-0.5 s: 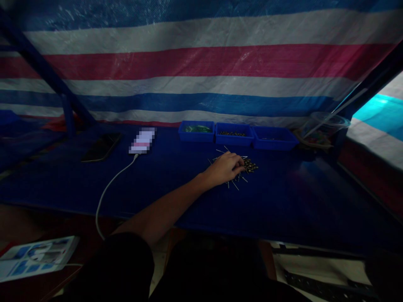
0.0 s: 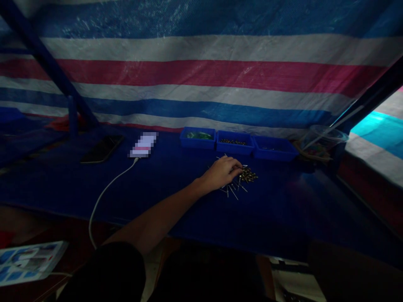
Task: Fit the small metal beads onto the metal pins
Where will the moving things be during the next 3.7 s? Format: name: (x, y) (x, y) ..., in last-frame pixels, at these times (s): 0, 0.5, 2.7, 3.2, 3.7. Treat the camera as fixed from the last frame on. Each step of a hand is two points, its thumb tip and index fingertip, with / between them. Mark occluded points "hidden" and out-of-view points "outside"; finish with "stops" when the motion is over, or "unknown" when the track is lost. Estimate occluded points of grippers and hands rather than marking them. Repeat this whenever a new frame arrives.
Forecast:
left hand: (243, 171)/(242, 170) (238, 156)/(240, 160) (242, 165)/(241, 172) (239, 167)/(239, 171) (234, 170)/(234, 169)

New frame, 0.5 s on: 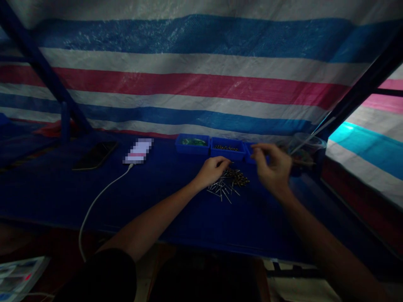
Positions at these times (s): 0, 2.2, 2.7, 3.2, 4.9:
left hand: (231, 162)/(233, 165) (234, 170)/(234, 177) (233, 172)/(232, 176) (227, 175)/(228, 174) (224, 165)/(227, 157)

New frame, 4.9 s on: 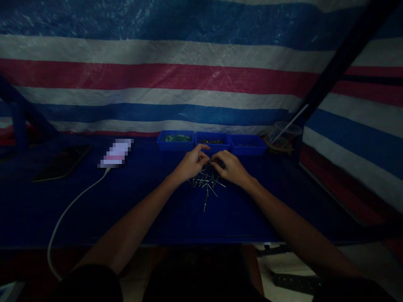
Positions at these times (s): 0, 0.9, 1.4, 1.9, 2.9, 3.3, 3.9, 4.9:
left hand: (208, 160)/(211, 151) (211, 216)/(210, 203) (198, 177)/(205, 173) (200, 161)/(202, 155) (211, 174)/(213, 178) (211, 174)/(212, 177) (210, 170)/(211, 176) (212, 177)/(213, 182)
right hand: (213, 164)/(212, 163) (233, 154)/(229, 152) unknown

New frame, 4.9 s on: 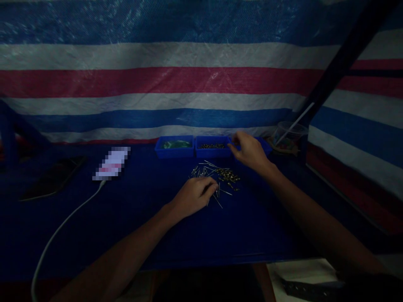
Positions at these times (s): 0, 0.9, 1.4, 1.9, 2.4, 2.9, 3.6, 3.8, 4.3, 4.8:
left hand: (216, 185)/(217, 190) (218, 179)/(219, 172) (214, 171)/(213, 181) (214, 177)/(215, 181) (214, 177)/(216, 174) (211, 168)/(208, 175) (212, 187)/(212, 190) (212, 188)/(214, 192) (213, 183)/(215, 184) (211, 176)/(212, 177)
right hand: (230, 145)/(232, 143) (226, 173)/(226, 176) (222, 174)/(222, 176) (223, 168)/(226, 163) (218, 175)/(218, 176) (215, 173)/(214, 170) (226, 158)/(224, 158) (224, 167)/(220, 167) (222, 167)/(221, 169) (220, 172)/(218, 172)

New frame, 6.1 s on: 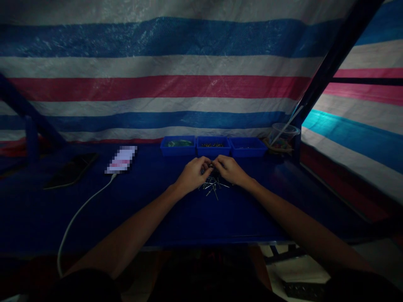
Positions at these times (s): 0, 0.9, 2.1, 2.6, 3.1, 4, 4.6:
left hand: (211, 169)/(212, 165) (215, 169)/(214, 170) (210, 164)/(210, 164) (211, 167)/(210, 167) (210, 152)/(211, 164) (217, 161)/(217, 162) (219, 161)/(219, 168)
right hand: (213, 161)/(215, 169) (223, 147)/(225, 138) (228, 122)/(229, 118) (216, 161)/(214, 158) (213, 159)/(214, 160) (224, 160)/(221, 157) (222, 163)/(218, 161)

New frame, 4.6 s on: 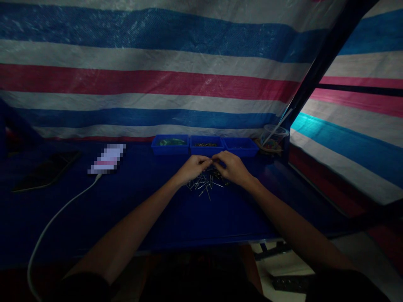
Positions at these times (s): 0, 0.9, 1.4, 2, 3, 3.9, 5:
metal pin with bead: hidden (209, 160) (232, 130) hidden hidden hidden hidden
left hand: (212, 161)/(213, 168) (208, 163)/(207, 166) (194, 162)/(195, 167) (194, 177)/(194, 177) (192, 166)/(191, 168) (194, 162)/(195, 168) (195, 165)/(196, 165)
right hand: (215, 163)/(211, 162) (212, 162)/(211, 158) (233, 131)/(229, 134) (206, 168)/(205, 163) (234, 140)/(232, 147) (203, 165)/(202, 163) (206, 163)/(206, 163)

